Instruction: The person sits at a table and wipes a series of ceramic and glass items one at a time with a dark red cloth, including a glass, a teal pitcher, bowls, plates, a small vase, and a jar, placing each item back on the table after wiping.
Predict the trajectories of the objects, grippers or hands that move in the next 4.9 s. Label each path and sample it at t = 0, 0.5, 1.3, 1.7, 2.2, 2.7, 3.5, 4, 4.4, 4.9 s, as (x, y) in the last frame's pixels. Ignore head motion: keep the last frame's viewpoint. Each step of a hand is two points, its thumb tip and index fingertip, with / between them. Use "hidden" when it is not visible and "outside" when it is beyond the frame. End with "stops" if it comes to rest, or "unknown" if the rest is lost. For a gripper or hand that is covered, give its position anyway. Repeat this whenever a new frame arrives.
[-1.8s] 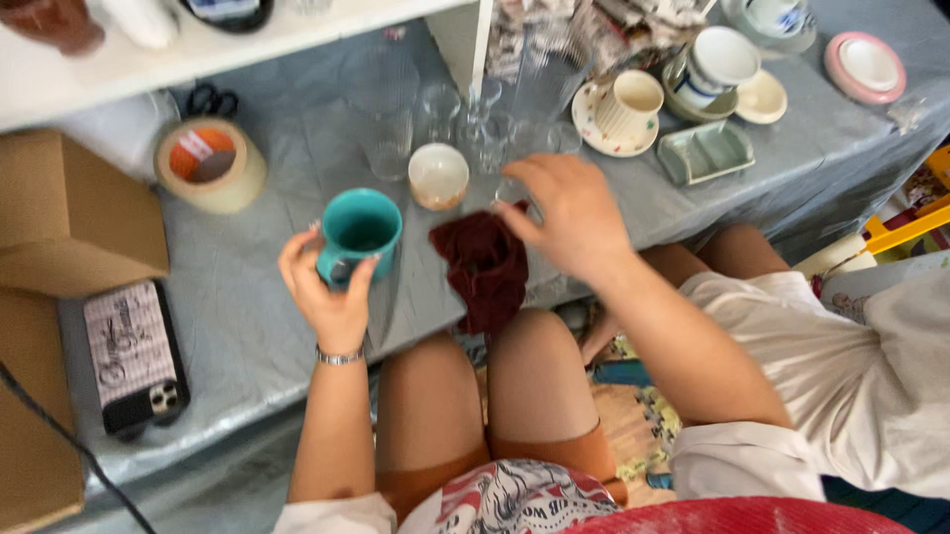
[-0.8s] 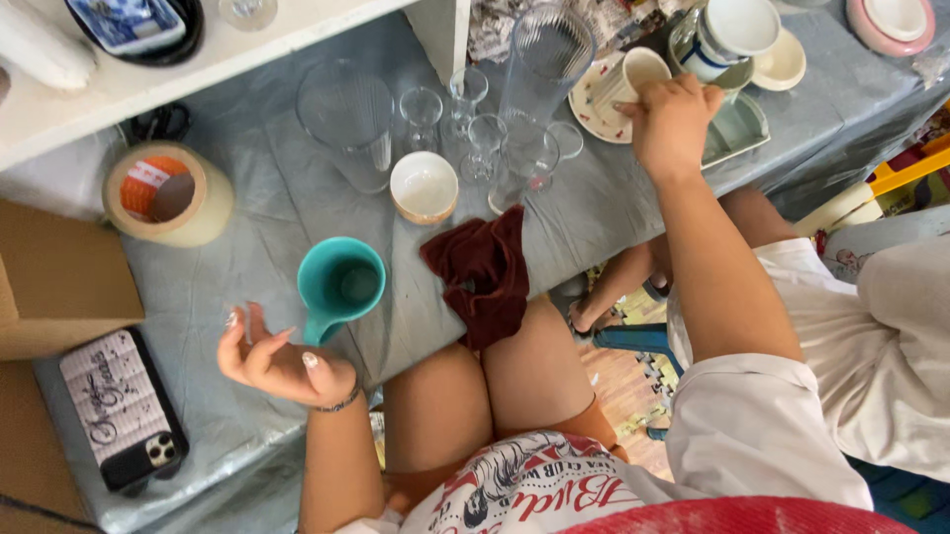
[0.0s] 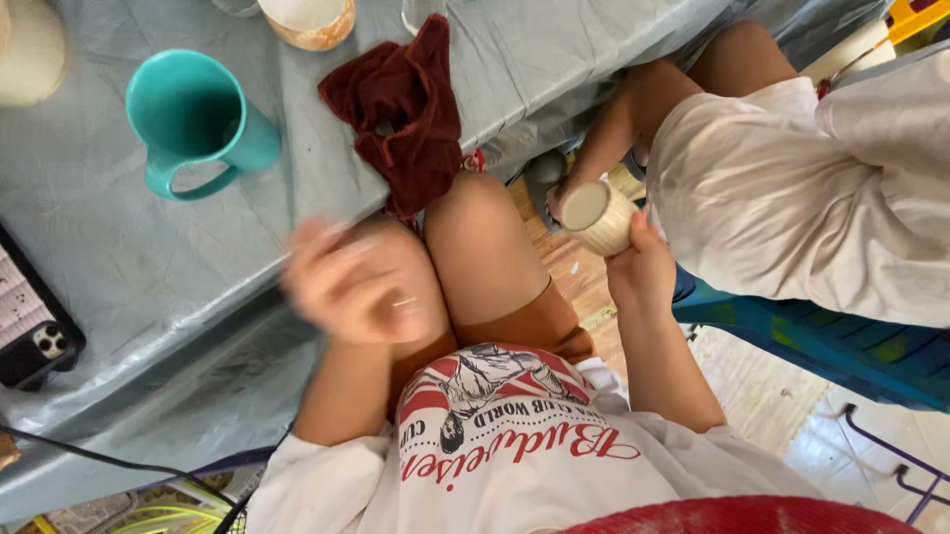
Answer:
cream ribbed cup: (600, 217) (398, 206) (419, 223) (444, 214) (435, 230) (425, 232) (442, 235) (478, 241) (491, 246) (438, 231)
dark red cloth: (398, 116) (398, 116) (474, 212) (502, 192) (485, 181) (517, 169) (470, 160) (459, 169) (497, 157) (511, 236)
left hand: (412, 288)/(387, 256) (361, 236)/(353, 183) (407, 217)/(403, 175) (468, 240)/(432, 190) (403, 208)/(422, 185) (355, 216)/(403, 181) (498, 259)/(409, 238) (501, 253)/(441, 242) (497, 268)/(460, 268) (484, 238)/(520, 205)
right hand: (641, 214)/(626, 201) (468, 161)/(464, 136) (469, 300)/(465, 222) (486, 206)/(466, 173) (465, 271)/(452, 219) (534, 229)/(529, 150) (517, 203)/(475, 204) (509, 193)/(475, 186) (548, 188)/(511, 181) (495, 303)/(493, 215)

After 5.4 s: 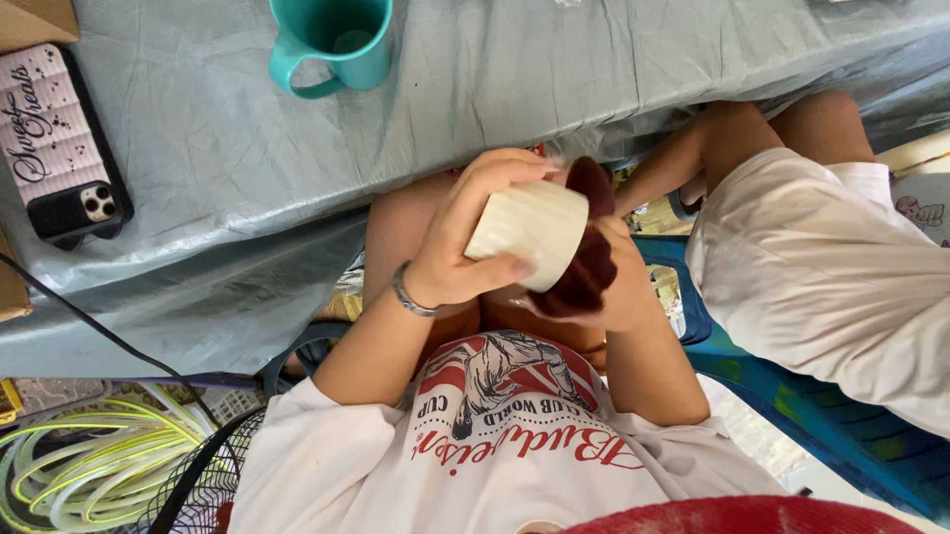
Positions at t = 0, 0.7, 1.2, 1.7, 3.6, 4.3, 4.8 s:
cream ribbed cup: (528, 231) (526, 227) (468, 197) outside outside stops
dark red cloth: (583, 245) (586, 188) (536, 155) (524, 44) (531, 51) stops
left hand: (535, 268)/(536, 175) (559, 257)/(539, 211) (493, 247)/(453, 145) (243, 34)/outside (237, 115)/(220, 94) (223, 101)/(210, 83) (192, 54)/(191, 42)
right hand: (532, 292)/(534, 234) (567, 196)/(557, 175) (540, 168)/(546, 138) (506, 92)/(542, 42) unknown

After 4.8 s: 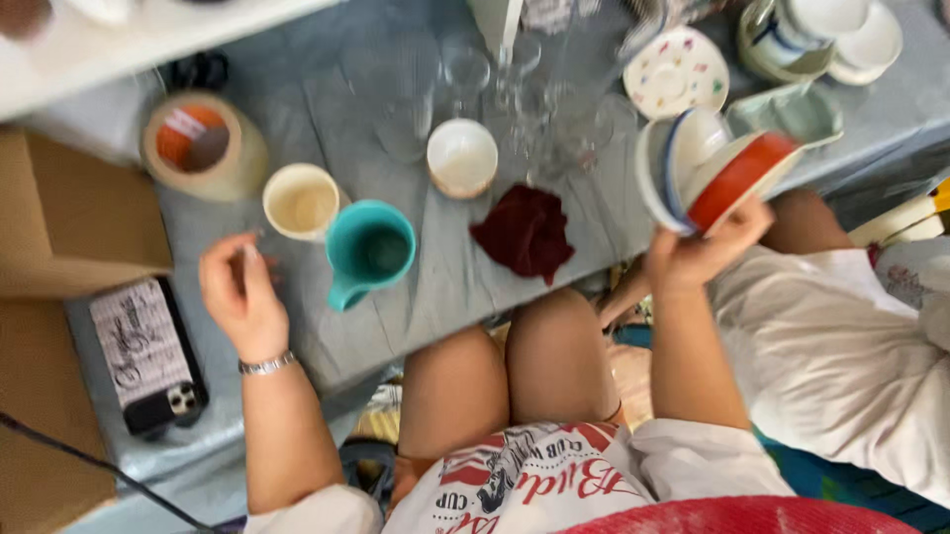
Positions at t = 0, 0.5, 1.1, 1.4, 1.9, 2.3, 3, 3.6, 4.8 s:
dark red cloth: (525, 231) (525, 231) (525, 231) (525, 231) (525, 231) (525, 231) (513, 271) (553, 242) (477, 168)
red and cream small bowl: (742, 181) (669, 164) (668, 151) (651, 167) (620, 237) (487, 351) (439, 246) (377, 129) (438, 82)
blue-rimmed white saucer: (692, 163) (635, 181) (633, 176) (648, 187) stops
small white dish: (658, 178) (619, 193) (621, 188) (607, 203) stops
left hand: (251, 251)/(250, 242) (240, 238)/(241, 230) (247, 300)/(246, 286) (275, 326)/(264, 308) (295, 332)/(273, 318) (497, 382)/(452, 293) (410, 257)/(415, 190) (416, 171)/(372, 46) (376, 135)/(410, 75)
right hand: (683, 193)/(722, 186) (615, 207)/(653, 187) (640, 179)/(653, 187) (626, 199)/(636, 202) (586, 284)/(603, 276) (502, 386)/(496, 382) (515, 265)/(525, 254) (628, 158)/(579, 173) (521, 190)/(497, 127)

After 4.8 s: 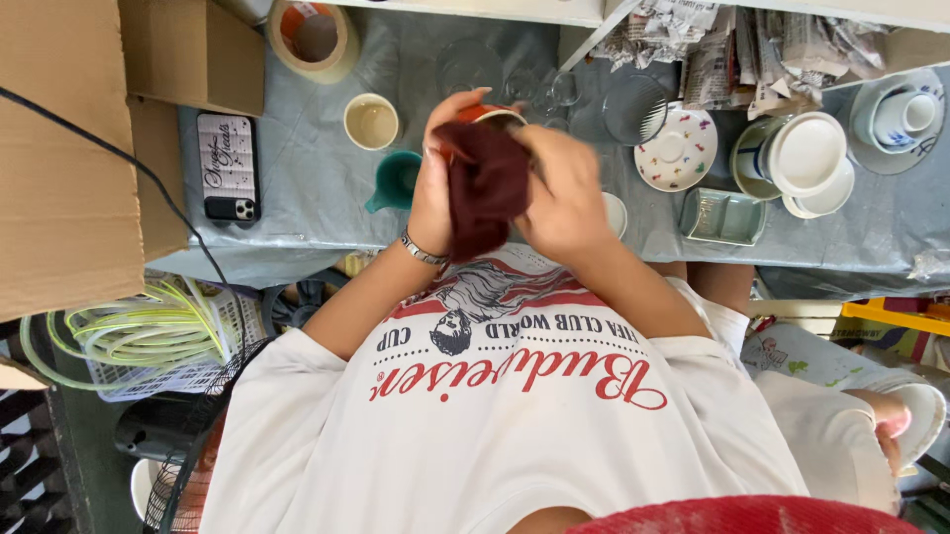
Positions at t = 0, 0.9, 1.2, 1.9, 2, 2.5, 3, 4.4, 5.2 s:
dark red cloth: (482, 181) (500, 154) (503, 166) (536, 135) (541, 122) (518, 148) (516, 128) (290, 240) (369, 185)
red and cream small bowl: (484, 122) (472, 153) (469, 150) (497, 188) (515, 178) (525, 205) (503, 178) (391, 122) (367, 116)
left hand: (432, 151)/(474, 95) (445, 141)/(489, 110) (425, 105)/(484, 88) (480, 165)/(501, 91) (502, 178)/(501, 90) (475, 159)/(532, 107) (492, 175)/(484, 111) (225, 225)/(240, 218) (336, 200)/(326, 145)
right hand: (506, 198)/(508, 159) (459, 225)/(483, 173) (541, 172)/(522, 148) (524, 238)/(530, 149) (523, 217)/(539, 147) (525, 182)/(534, 135) (525, 163)/(534, 123) (405, 100)/(421, 103) (420, 153)/(413, 142)

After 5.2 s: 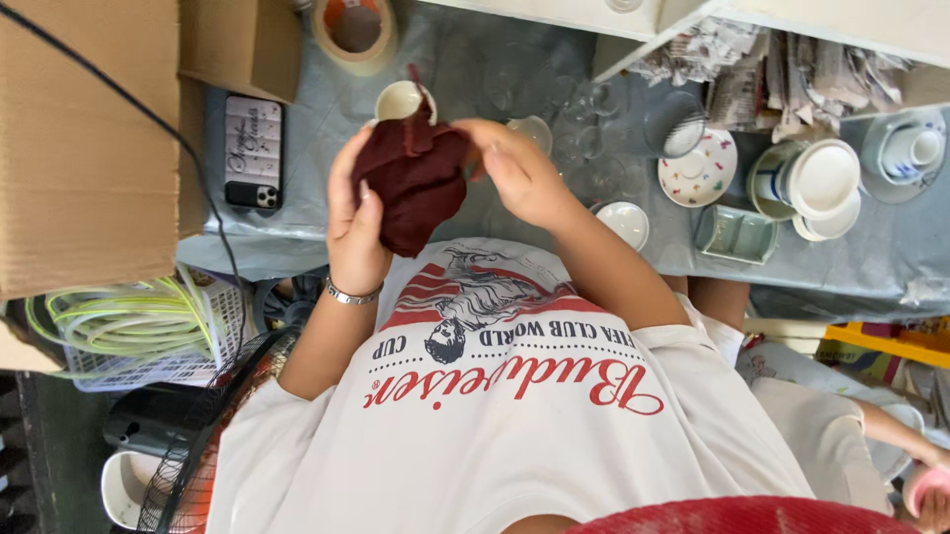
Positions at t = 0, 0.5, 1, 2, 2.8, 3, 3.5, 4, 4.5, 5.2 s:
dark red cloth: (411, 178) (494, 245) (574, 197) (468, 175) (471, 189) (469, 193) (480, 193) (527, 195) (474, 174) (544, 203)
blue-rimmed white saucer: hidden hidden hidden (601, 233) (652, 235) (655, 242) (648, 227) (575, 241) (531, 180) (580, 168)
left hand: (375, 192)/(367, 135) (440, 204)/(474, 185) (476, 214)/(475, 223) (509, 210)/(547, 146) (501, 228)/(523, 167) (491, 238)/(513, 182) (492, 202)/(531, 173) (579, 212)/(597, 167) (548, 180)/(548, 125) (568, 211)/(577, 166)
right hand: (463, 151)/(454, 140) (548, 247)/(539, 220) (623, 203)/(612, 181) (620, 223)/(634, 223) (675, 258)/(682, 239) (675, 260)/(684, 241) (665, 245)/(673, 232) (605, 199)/(604, 195) (504, 238)/(506, 187) (569, 185)/(609, 159)

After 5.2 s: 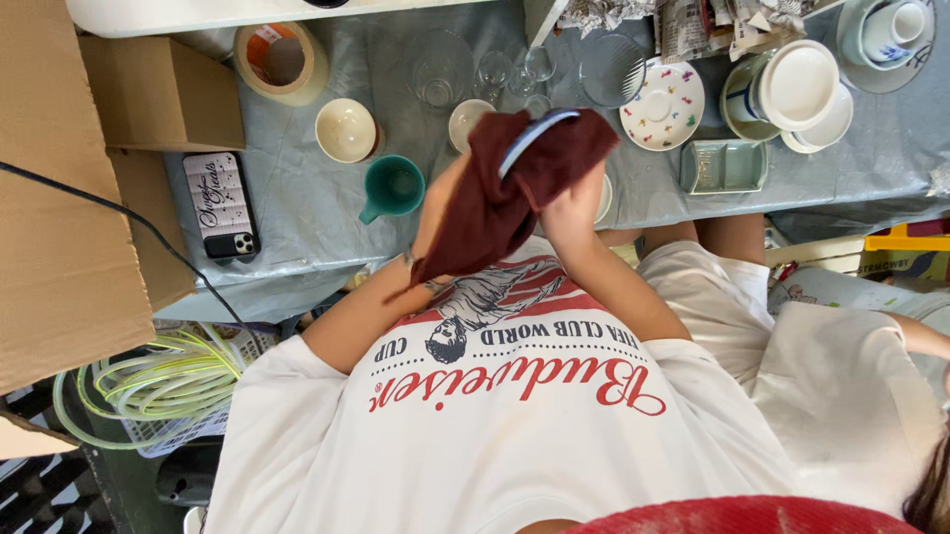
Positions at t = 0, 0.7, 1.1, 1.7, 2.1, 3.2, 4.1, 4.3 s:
dark red cloth: (505, 185) (454, 187) (513, 185) (458, 206) (462, 245) (356, 230) (394, 223) (404, 222)
blue-rimmed white saucer: (534, 141) (486, 161) (524, 156) (484, 177) (496, 219) (434, 68) stops
small white dish: (601, 197) (601, 197) (601, 197) (601, 197) (601, 197) (601, 197) (614, 209) (655, 217)
left hand: (524, 189)/(522, 140) (474, 168)/(461, 132) (523, 187)/(508, 139) (461, 175)/(455, 137) (482, 219)/(456, 202) (366, 202)/(381, 174) (420, 165)/(440, 163) (432, 193)/(457, 178)
right hand: (531, 160)/(563, 124) (511, 198)/(505, 155) (547, 154)/(550, 144) (509, 232)/(522, 171) (503, 234)/(496, 205) (484, 98)/(510, 47) (626, 211)/(636, 196) (673, 243)/(652, 224)

